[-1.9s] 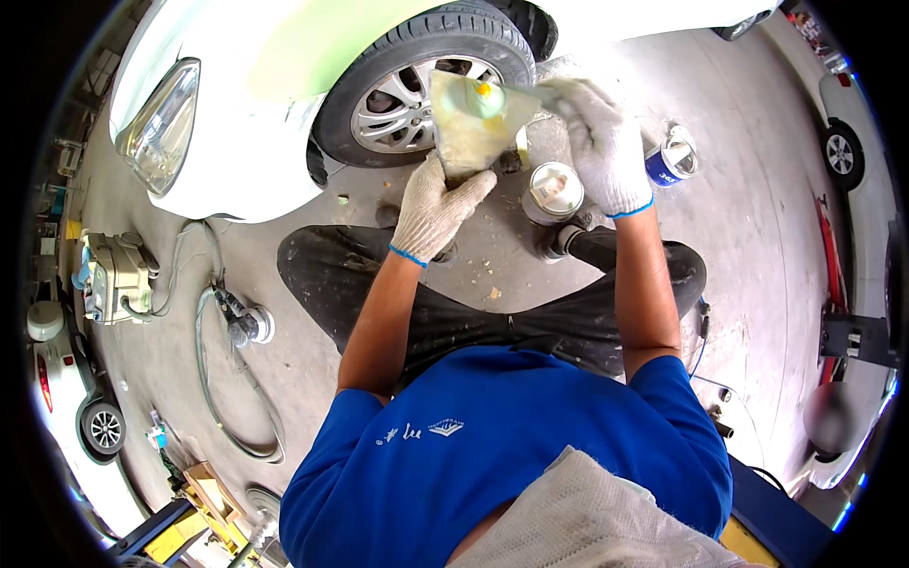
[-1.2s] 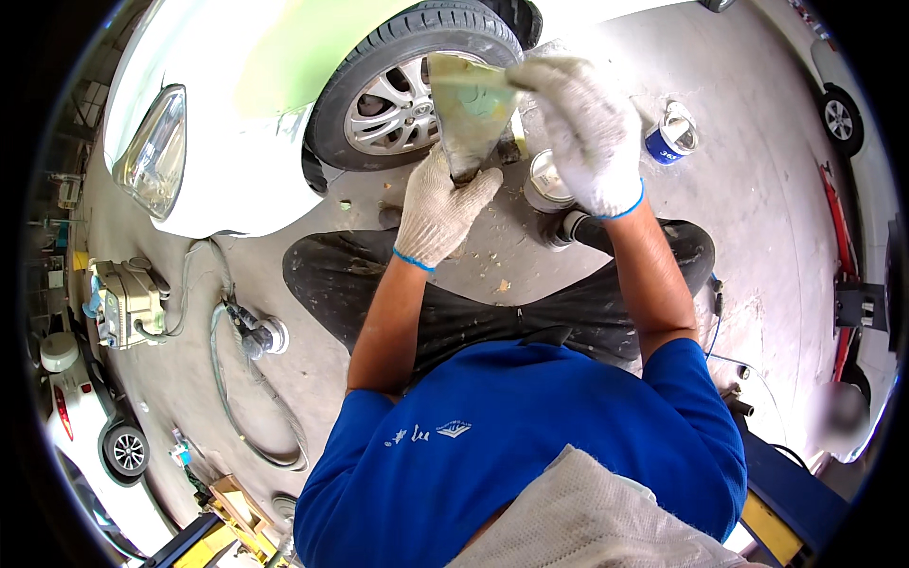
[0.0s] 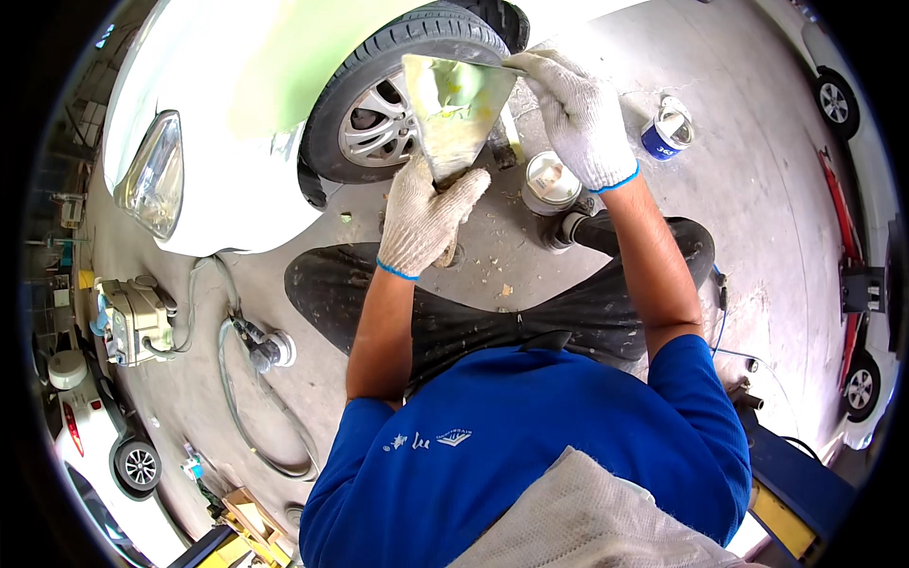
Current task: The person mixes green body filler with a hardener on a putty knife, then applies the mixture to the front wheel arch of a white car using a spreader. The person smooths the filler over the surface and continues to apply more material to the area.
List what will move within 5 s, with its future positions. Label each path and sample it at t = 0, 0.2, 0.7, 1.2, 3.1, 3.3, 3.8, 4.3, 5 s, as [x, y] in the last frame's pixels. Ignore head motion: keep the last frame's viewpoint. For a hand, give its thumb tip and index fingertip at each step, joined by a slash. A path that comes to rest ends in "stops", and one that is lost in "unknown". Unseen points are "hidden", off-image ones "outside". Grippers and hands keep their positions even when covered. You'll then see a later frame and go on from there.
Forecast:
triangular putty knife: [453, 125] [418, 111] [466, 138] [441, 152] [460, 150] [431, 146] [445, 129] [438, 120] [461, 120]
flat rectangular filler spreader: [486, 65] [542, 84] [506, 119] [476, 100] [489, 75] [476, 91] [452, 124] [516, 45] [472, 57]
left hand: [487, 178]/[479, 162] [457, 152]/[438, 118] [457, 178]/[448, 140] [465, 189]/[456, 194] [477, 193]/[468, 193] [459, 183]/[448, 180] [480, 181]/[462, 158] [478, 174]/[462, 152] [493, 172]/[481, 155]
right hand: [544, 77]/[520, 56] [559, 82]/[554, 64] [534, 94]/[521, 80] [507, 114]/[493, 93] [521, 96]/[505, 72] [533, 101]/[513, 80] [498, 140]/[466, 117] [563, 75]/[535, 45] [520, 74]/[498, 53]

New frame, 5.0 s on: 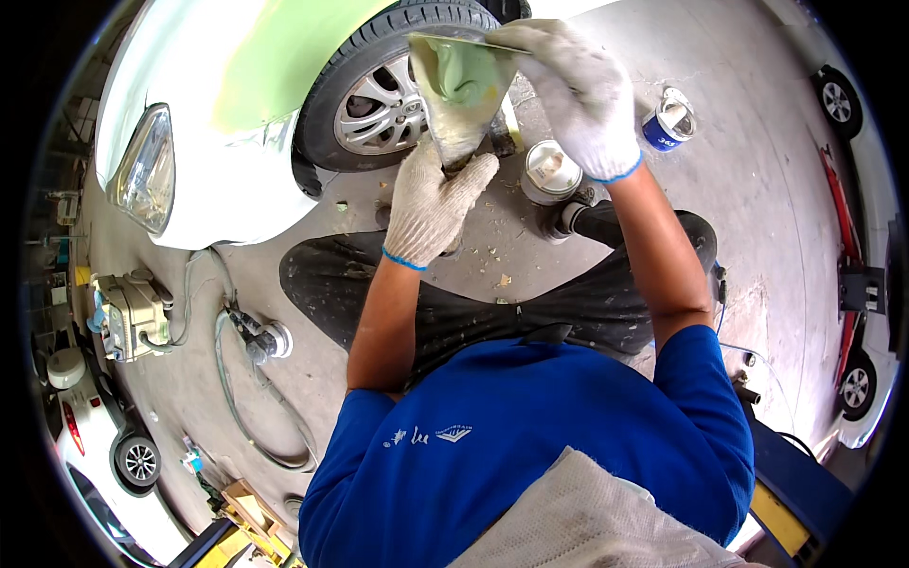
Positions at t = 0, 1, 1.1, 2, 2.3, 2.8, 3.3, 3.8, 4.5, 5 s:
triangular putty knife: [459, 108] [426, 126] [457, 129] [453, 106] [427, 133] [455, 101] [469, 109] [455, 93] [457, 89] [477, 91]
flat rectangular filler spreader: [472, 43] [533, 51] [524, 42] [501, 109] [528, 44] [469, 76] [485, 52] [468, 98] [521, 18] [488, 65]
left hand: [493, 163]/[480, 144] [456, 168]/[448, 167] [479, 174]/[470, 174] [452, 155]/[432, 102] [451, 175]/[443, 165] [475, 151]/[464, 123] [491, 158]/[481, 133] [476, 140]/[466, 117] [485, 149]/[475, 131] [498, 146]/[489, 126]
right hand: [523, 60]/[500, 38] [555, 47]/[547, 30] [550, 49]/[538, 30] [520, 79]/[509, 67] [551, 49]/[538, 28] [517, 105]/[486, 83] [551, 68]/[522, 42] [528, 123]/[495, 97] [575, 67]/[550, 32] [561, 88]/[533, 62]

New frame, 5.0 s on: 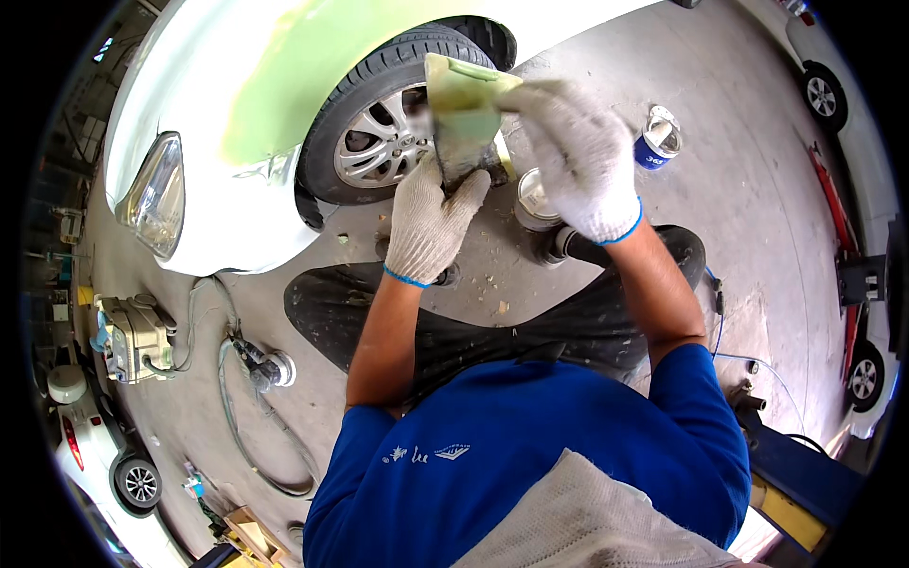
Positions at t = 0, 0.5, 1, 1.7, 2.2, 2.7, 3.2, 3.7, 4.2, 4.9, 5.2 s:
triangular putty knife: [463, 125] [424, 108] [468, 146] [438, 138] [451, 133] [431, 116] [451, 175] [437, 164] [447, 146] [442, 123] [452, 163]
flat rectangular filler spreader: [469, 102] [549, 101] [513, 134] [483, 95] [461, 99] [506, 126] [495, 124] [472, 111] [446, 133] [491, 158] [488, 136]
left hand: [484, 175]/[476, 157] [469, 177]/[445, 130] [463, 191]/[451, 143] [466, 185]/[452, 168] [479, 183]/[467, 164] [452, 164]/[424, 116] [461, 209]/[448, 172] [454, 203]/[445, 192] [478, 201]/[464, 178] [442, 171]/[426, 123] [452, 204]/[443, 159]
right hand: [535, 118]/[508, 97] [576, 86]/[575, 68] [539, 103]/[525, 84] [528, 117]/[508, 96] [518, 113]/[490, 93] [534, 102]/[531, 89] [525, 97]/[513, 77] [498, 119]/[479, 100] [488, 155]/[464, 131] [512, 124]/[506, 114] [514, 112]/[501, 97]

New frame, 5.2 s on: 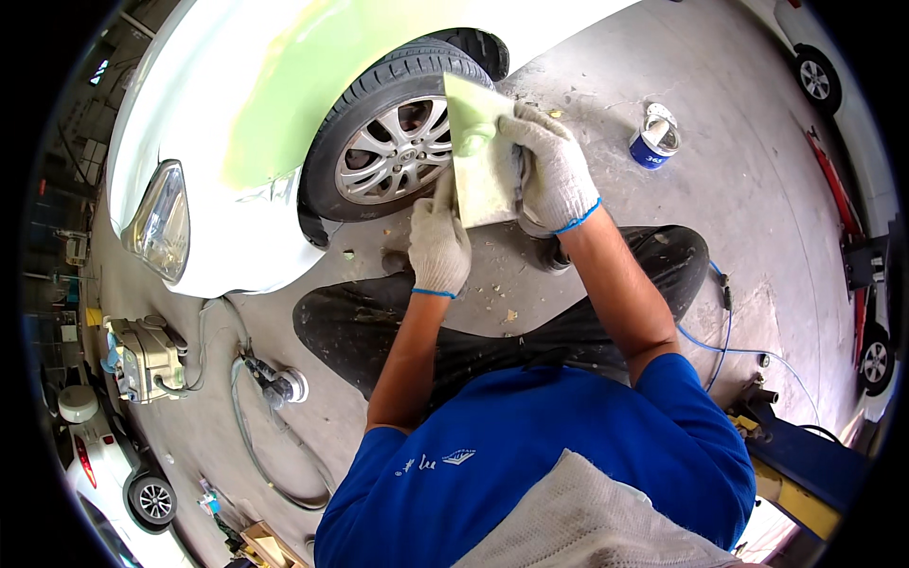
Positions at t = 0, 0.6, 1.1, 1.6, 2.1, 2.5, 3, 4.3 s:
triangular putty knife: [450, 177] [423, 169] [442, 157] [422, 140] [453, 161] [444, 162] [444, 149] [424, 170]
flat rectangular filler spreader: [483, 151] [489, 116] [448, 140] [516, 119] [498, 137] [467, 108] [474, 110] [520, 113]
left hand: [453, 219]/[442, 174] [453, 208]/[442, 196] [468, 206]/[457, 187] [454, 185]/[437, 149] [453, 200]/[439, 170] [470, 206]/[459, 204] [468, 206]/[456, 182] [456, 209]/[445, 196]
right hand: [507, 125]/[494, 110] [519, 129]/[501, 107] [497, 150]/[472, 133] [530, 109]/[527, 93] [524, 111]/[509, 98] [499, 119]/[485, 102] [503, 134]/[483, 118] [544, 96]/[550, 78]

